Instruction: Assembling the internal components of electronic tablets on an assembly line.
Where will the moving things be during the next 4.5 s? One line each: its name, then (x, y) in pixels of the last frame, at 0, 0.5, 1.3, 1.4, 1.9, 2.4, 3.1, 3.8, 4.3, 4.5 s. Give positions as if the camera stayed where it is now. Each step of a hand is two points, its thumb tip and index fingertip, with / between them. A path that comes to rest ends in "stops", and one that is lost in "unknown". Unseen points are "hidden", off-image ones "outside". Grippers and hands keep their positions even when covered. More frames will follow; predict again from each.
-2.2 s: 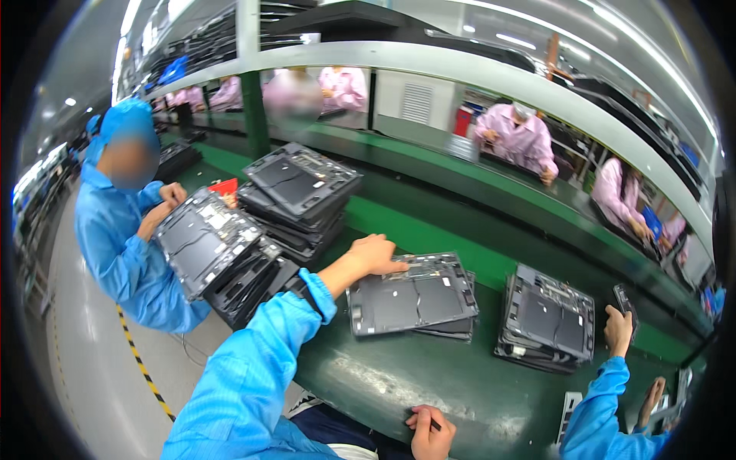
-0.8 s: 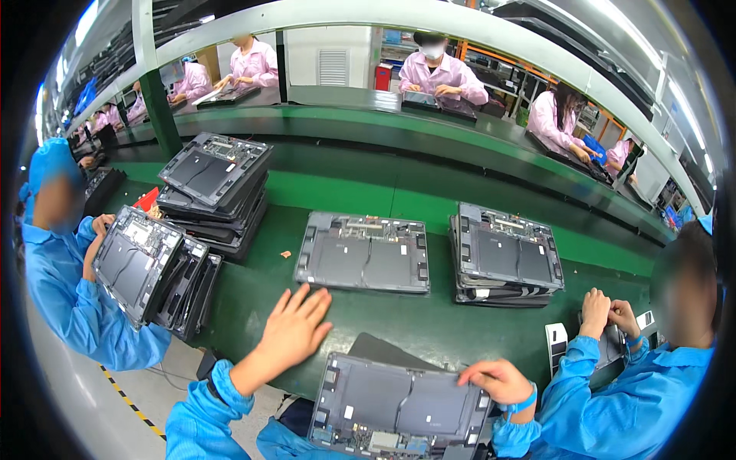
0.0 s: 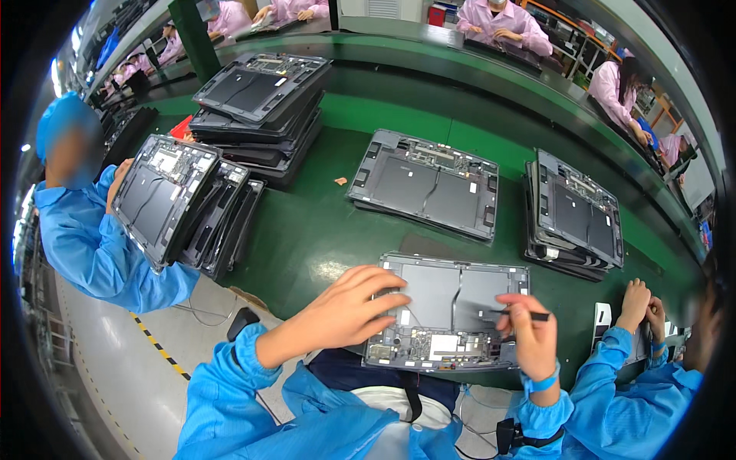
thin black pry tool: (520, 314) (448, 341) (441, 353) (445, 346) (453, 331) (453, 335) (451, 339) (430, 309) (415, 286) (419, 287)
left hand: (390, 323)/(403, 301) (422, 317)/(430, 306) (405, 340)/(405, 329) (406, 338)/(406, 328) (406, 329)/(409, 315) (373, 339)/(382, 327) (371, 338)/(383, 328) (383, 287)/(389, 274) (385, 289)/(395, 279) (385, 284)/(396, 276)
right hand: (513, 306)/(497, 300) (438, 345)/(432, 336) (430, 343)/(432, 336) (432, 340)/(435, 335) (439, 332)/(437, 329) (437, 336)/(434, 331) (436, 339)/(435, 332) (429, 285)/(430, 279) (418, 289)/(418, 284) (424, 289)/(426, 287)

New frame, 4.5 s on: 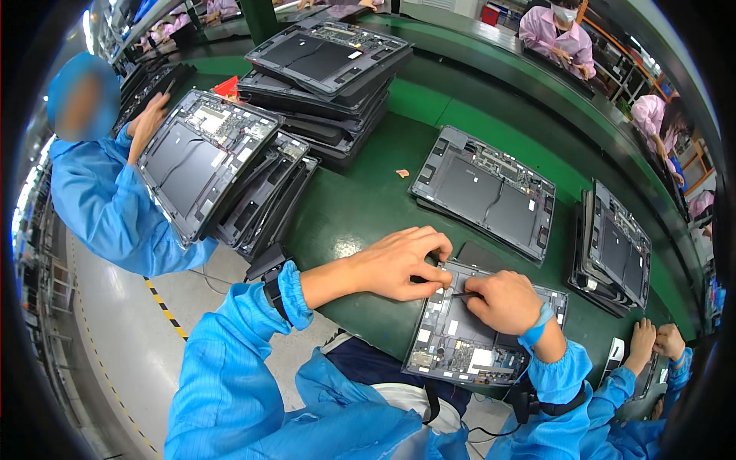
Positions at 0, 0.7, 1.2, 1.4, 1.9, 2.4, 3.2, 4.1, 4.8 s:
thin black pry tool: (466, 296) (480, 271) (481, 284) (482, 288) (488, 295) (481, 286) (486, 292) stops
right hand: (471, 299)/(471, 297) (466, 275)/(460, 273) (465, 290)/(460, 284) (468, 291)/(466, 285) (471, 294)/(469, 288) (465, 293)/(461, 287) (465, 297)/(462, 290) (464, 303)/(464, 292) (468, 298)/(468, 290)

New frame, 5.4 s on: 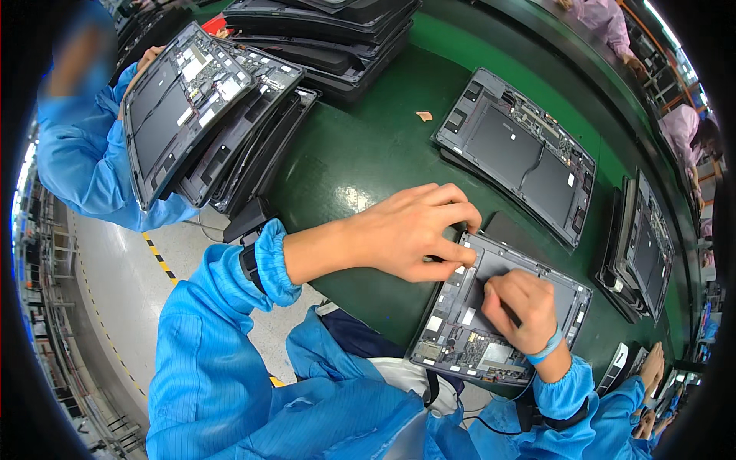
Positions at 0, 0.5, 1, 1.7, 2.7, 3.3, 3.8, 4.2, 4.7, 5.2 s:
thin black pry tool: (507, 309) (490, 319) (504, 312) (488, 327) (484, 342) (500, 342) (502, 345) (503, 346) (501, 346) (518, 381)
left hand: (449, 267)/(468, 264) (447, 269)/(470, 268) (444, 311)/(472, 298) (434, 328)/(455, 316) (430, 322)/(455, 315) (418, 340)/(445, 331) (415, 335)/(440, 328) (417, 334)/(441, 328) (415, 328)/(441, 325) (420, 322)/(444, 318)
right hand: (484, 294)/(490, 287) (474, 313)/(480, 306) (484, 304)/(490, 308) (468, 322)/(473, 325) (463, 335)/(469, 335) (481, 337)/(489, 339) (484, 337)/(494, 339) (485, 337)/(493, 340) (483, 337)/(492, 340) (496, 362)/(499, 362)

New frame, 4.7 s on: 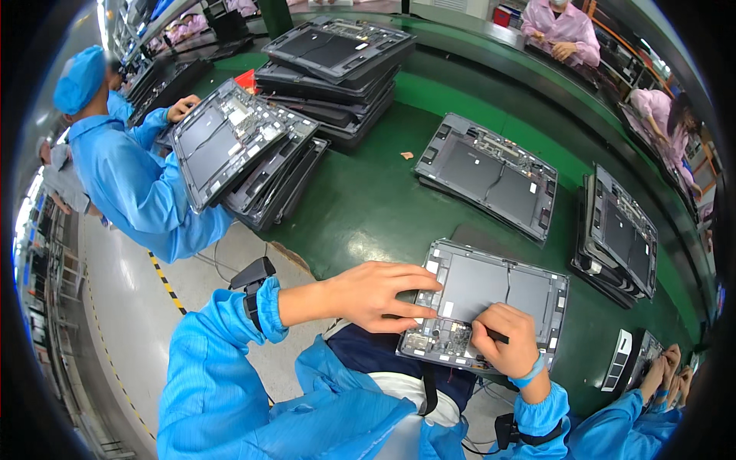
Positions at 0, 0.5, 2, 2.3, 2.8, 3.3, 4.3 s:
open gray tablet chassis with black pad: (488, 309) (481, 306) (251, 118) (211, 136) (219, 138) stops
open gray tablet chassis with black pad: (488, 176) (488, 176) (488, 176) (488, 176) (481, 179) (469, 264) (502, 312)
thin black pry tool: (491, 333) (511, 362) hidden hidden (506, 341) (516, 331) (550, 346)
left hand: (410, 320)/(432, 315) (414, 312)/(433, 306) (216, 133)/(226, 130) (189, 143)/(162, 143) (481, 149)/(469, 126) (447, 257)/(429, 260) (453, 328)/(468, 313)
right hand: (473, 327)/(482, 329) (487, 346)/(489, 345) (511, 355)/(503, 358) (516, 348)/(509, 347) (502, 331)/(498, 323) (521, 334)/(511, 312) (546, 340)/(547, 330)

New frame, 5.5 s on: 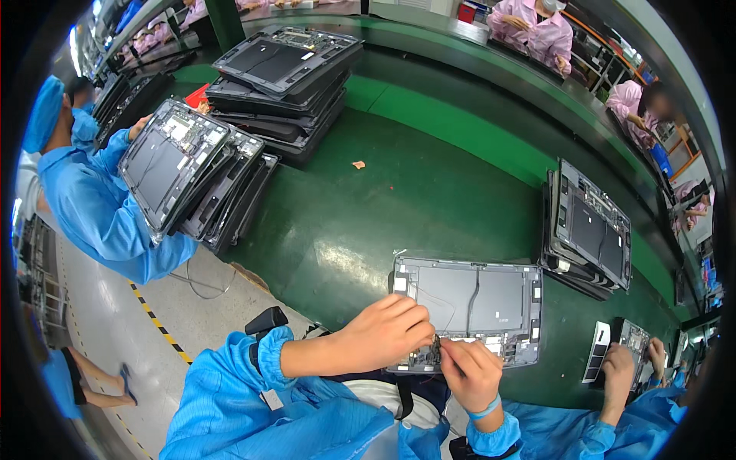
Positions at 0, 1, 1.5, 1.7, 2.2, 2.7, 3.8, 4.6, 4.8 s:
thin black pry tool: (452, 361) (474, 336) (473, 340) (473, 340) (473, 343) (482, 342) (440, 299) (453, 288) (461, 274)
left hand: (424, 347)/(422, 336) (400, 343)/(406, 330) (386, 344)/(400, 334) (385, 342)/(399, 331) (383, 342)/(400, 332) (387, 335)/(403, 327) (394, 294)/(410, 284) (400, 286)/(415, 280) (399, 290)/(411, 283)
right hand: (443, 352)/(444, 344) (457, 332)/(459, 335) (456, 334)/(458, 336) (456, 335)/(458, 336) (456, 337)/(458, 336) (465, 334)/(465, 334) (447, 300)/(441, 296) (443, 284)/(450, 289) (437, 268)/(433, 273)

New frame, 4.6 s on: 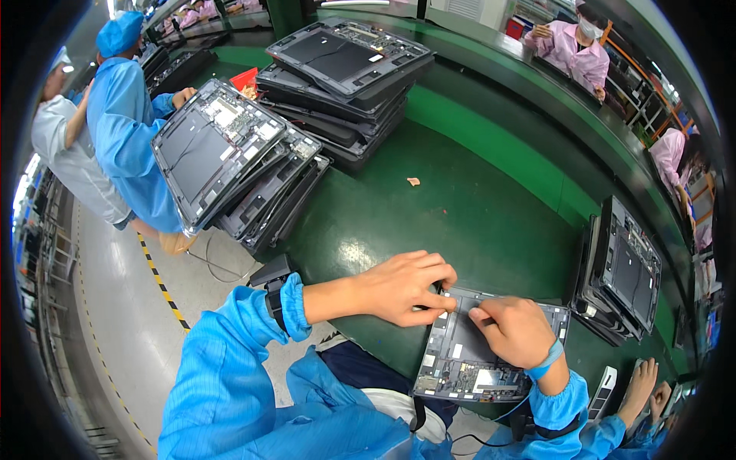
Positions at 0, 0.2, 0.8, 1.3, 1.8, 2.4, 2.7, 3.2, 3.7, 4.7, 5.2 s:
thin black pry tool: (485, 321) (498, 311) (483, 306) (480, 310) (481, 309) (487, 311) (480, 329) (471, 361) (473, 367) (470, 370) (478, 378)
left hand: (435, 312)/(451, 308) (434, 315)/(447, 311) (435, 314)/(450, 310) (434, 315)/(448, 312) (434, 314)/(448, 311) (432, 316)/(447, 312) (432, 315)/(446, 313) (433, 313)/(448, 311) (433, 354)/(455, 344) (430, 354)/(456, 344) (419, 369)/(443, 361)
right hand: (478, 316)/(482, 321) (478, 302)/(471, 305) (466, 314)/(464, 306) (464, 316)/(461, 308) (463, 314)/(463, 305) (470, 315)/(470, 311) (466, 327)/(470, 323) (458, 358)/(462, 352) (459, 360)/(461, 355) (455, 366)/(459, 359) (462, 374)/(469, 373)

